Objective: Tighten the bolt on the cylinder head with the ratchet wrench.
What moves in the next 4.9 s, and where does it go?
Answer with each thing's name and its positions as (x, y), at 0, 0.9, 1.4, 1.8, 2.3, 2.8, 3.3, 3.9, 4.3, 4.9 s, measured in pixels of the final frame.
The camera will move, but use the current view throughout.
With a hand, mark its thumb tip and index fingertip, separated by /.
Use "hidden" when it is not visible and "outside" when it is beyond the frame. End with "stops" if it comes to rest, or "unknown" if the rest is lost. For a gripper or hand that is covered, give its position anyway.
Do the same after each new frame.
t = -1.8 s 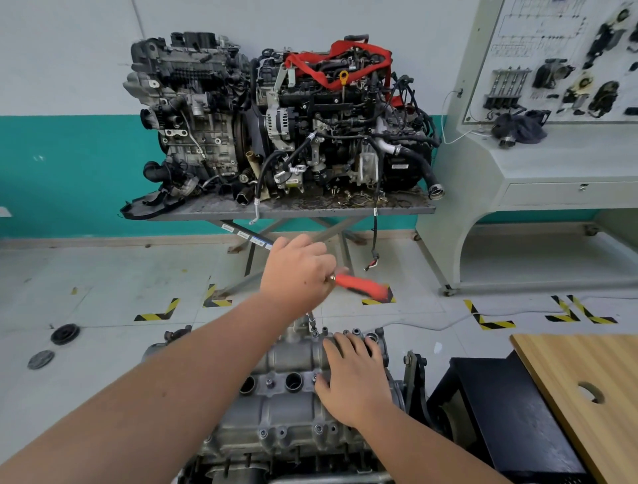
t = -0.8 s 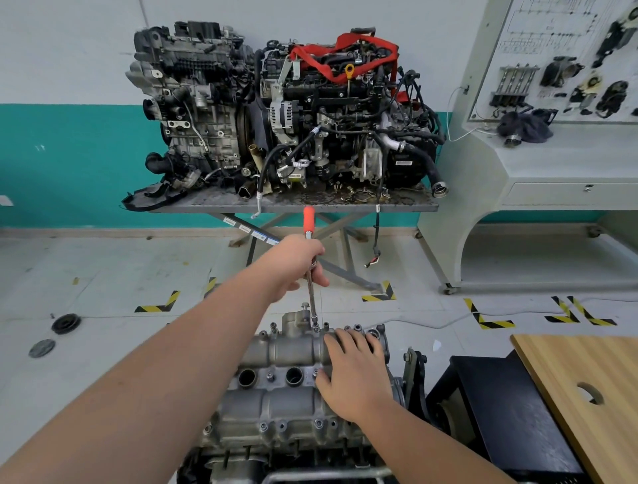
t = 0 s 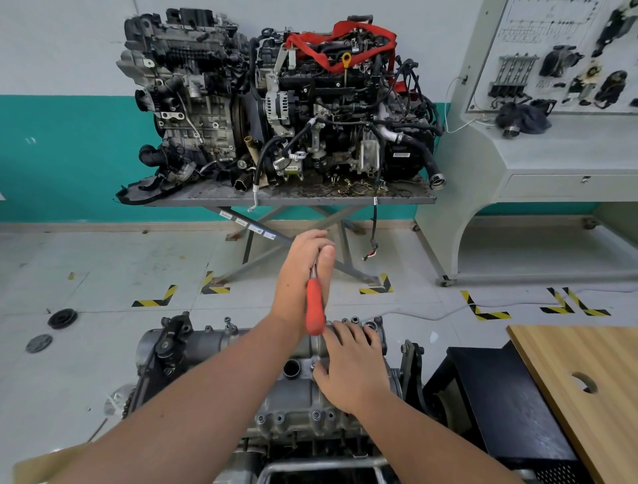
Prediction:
red-handled ratchet wrench with extension bar: (314, 282) (342, 242) (313, 282) (273, 243) (341, 239) (341, 283) (271, 244) (339, 237) (334, 280) (308, 232)
left hand: (328, 245)/(336, 246) (314, 246)/(321, 246) (322, 246)/(330, 246) (305, 237)/(313, 243) (311, 246)/(319, 249) (351, 254)/(331, 266) (291, 237)/(319, 247) (299, 248)/(320, 240) (348, 258)/(337, 258) (290, 240)/(307, 256)

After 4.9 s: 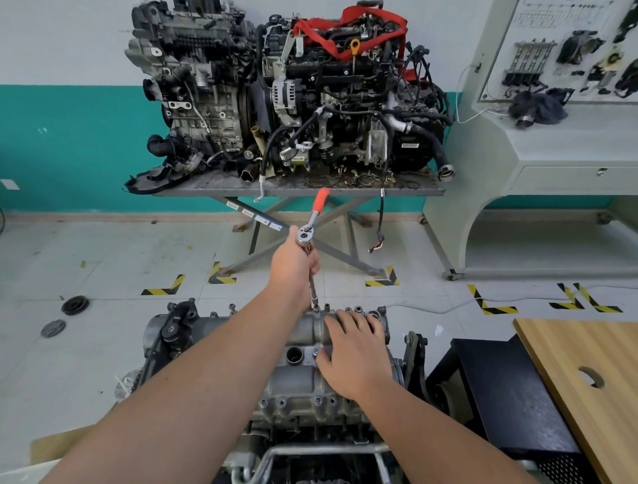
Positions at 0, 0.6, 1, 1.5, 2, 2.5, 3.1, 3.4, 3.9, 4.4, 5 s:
red-handled ratchet wrench with extension bar: (312, 220) (344, 223) (339, 260) (285, 254) (311, 209) (345, 261) (273, 240) (309, 209) (341, 275) (280, 232) (358, 264)
left hand: (294, 227)/(310, 243) (325, 230)/(330, 235) (348, 235)/(328, 250) (306, 222)/(331, 227) (309, 236)/(310, 238) (353, 242)/(327, 253) (309, 225)/(317, 231) (309, 236)/(315, 239) (347, 243)/(334, 257) (311, 232)/(319, 235) (356, 246)/(337, 254)

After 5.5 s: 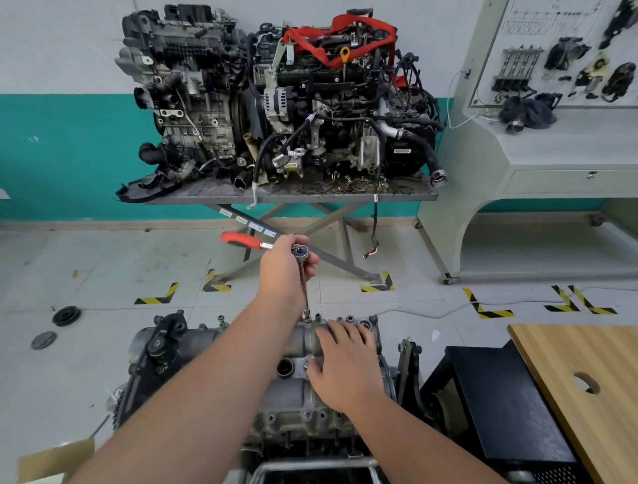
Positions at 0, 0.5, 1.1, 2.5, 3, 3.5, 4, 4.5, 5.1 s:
red-handled ratchet wrench with extension bar: (265, 245) (338, 251) (262, 252) (309, 226) (308, 292) (269, 240) (347, 262) (263, 273) (251, 242)
left hand: (298, 240)/(308, 243) (326, 243)/(318, 250) (294, 236)/(316, 244) (294, 251)/(300, 251) (316, 254)/(316, 268) (298, 241)/(302, 248) (321, 258)/(323, 260) (287, 240)/(305, 239) (284, 230)/(289, 232)

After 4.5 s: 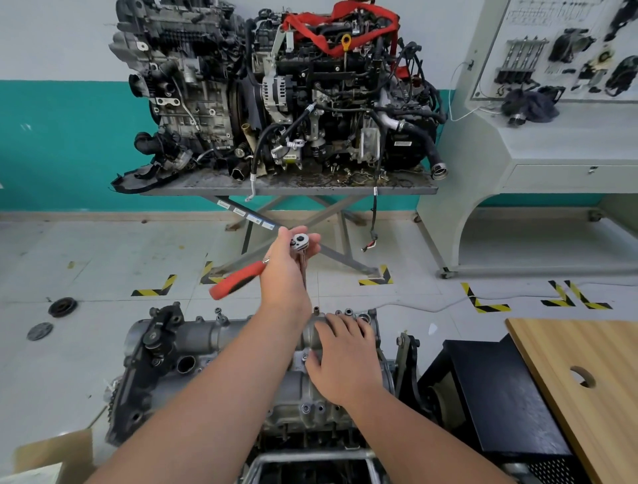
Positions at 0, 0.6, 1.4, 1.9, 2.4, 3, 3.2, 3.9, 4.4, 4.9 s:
red-handled ratchet wrench with extension bar: (261, 265) (249, 234) (321, 216) (281, 212) (290, 207) (251, 217) (268, 213) (277, 220) (274, 220) (280, 221)
left hand: (286, 232)/(305, 231) (282, 221)/(288, 224) (332, 227)/(315, 234) (295, 225)/(296, 228) (297, 230)/(297, 234) (273, 211)/(283, 220) (290, 215)/(296, 225) (287, 221)/(296, 235) stops
right hand: (311, 349)/(317, 328) (311, 350)/(318, 326) (312, 350)/(318, 327) (310, 349)/(318, 326) (310, 348)/(317, 325) (311, 349)/(318, 326) (311, 349)/(317, 327) (296, 299)/(300, 313) (300, 297)/(308, 305) (301, 299)/(308, 304)

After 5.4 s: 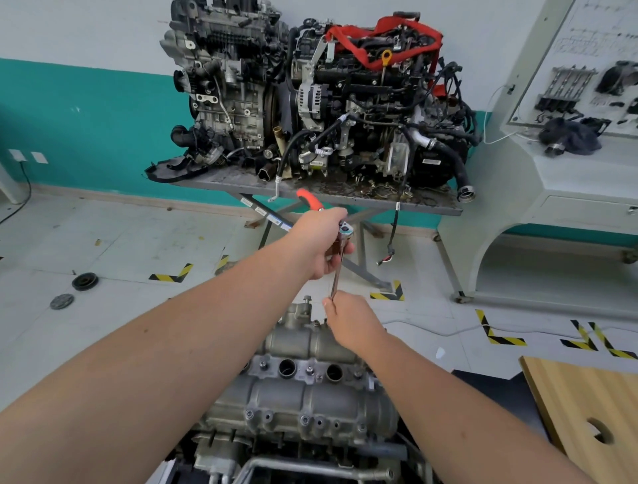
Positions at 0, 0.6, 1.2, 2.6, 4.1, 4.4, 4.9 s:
red-handled ratchet wrench with extension bar: (320, 210) (245, 204) (269, 214) (264, 216) (274, 216) (293, 225) (275, 244)
left hand: (343, 213)/(342, 224) (261, 201)/(266, 218) (281, 220)/(284, 228) (275, 221)/(282, 228) (264, 227)/(274, 237) (288, 230)/(278, 252) (286, 262)/(275, 263)
right hand: (325, 296)/(332, 312) (262, 289)/(270, 304) (272, 296)/(279, 311) (269, 296)/(278, 310) (268, 304)/(278, 319) (308, 223)/(304, 216) (274, 238)/(280, 254)

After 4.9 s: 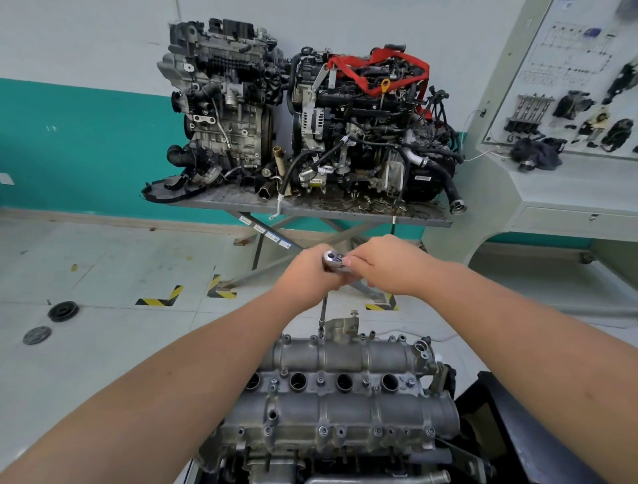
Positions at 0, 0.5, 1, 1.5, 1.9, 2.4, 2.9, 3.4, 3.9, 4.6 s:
red-handled ratchet wrench with extension bar: (341, 262) (306, 276) (328, 243) (371, 281) (313, 275) (306, 252) (317, 246) (312, 243) (327, 240) (332, 242)
left hand: (349, 279)/(339, 280) (330, 314)/(324, 325) (329, 319)/(323, 329) (329, 318)/(322, 334) (331, 318)/(325, 328) (332, 315)/(318, 340) (330, 319)/(318, 340) stops
right hand: (345, 257)/(347, 271) (321, 265)/(327, 267) (317, 256)/(314, 258) (344, 257)/(343, 243) (325, 269)/(330, 258) (315, 250)/(323, 268) (321, 252)/(319, 271) (318, 256)/(299, 261) (314, 257)/(311, 269) (340, 276)/(330, 264)

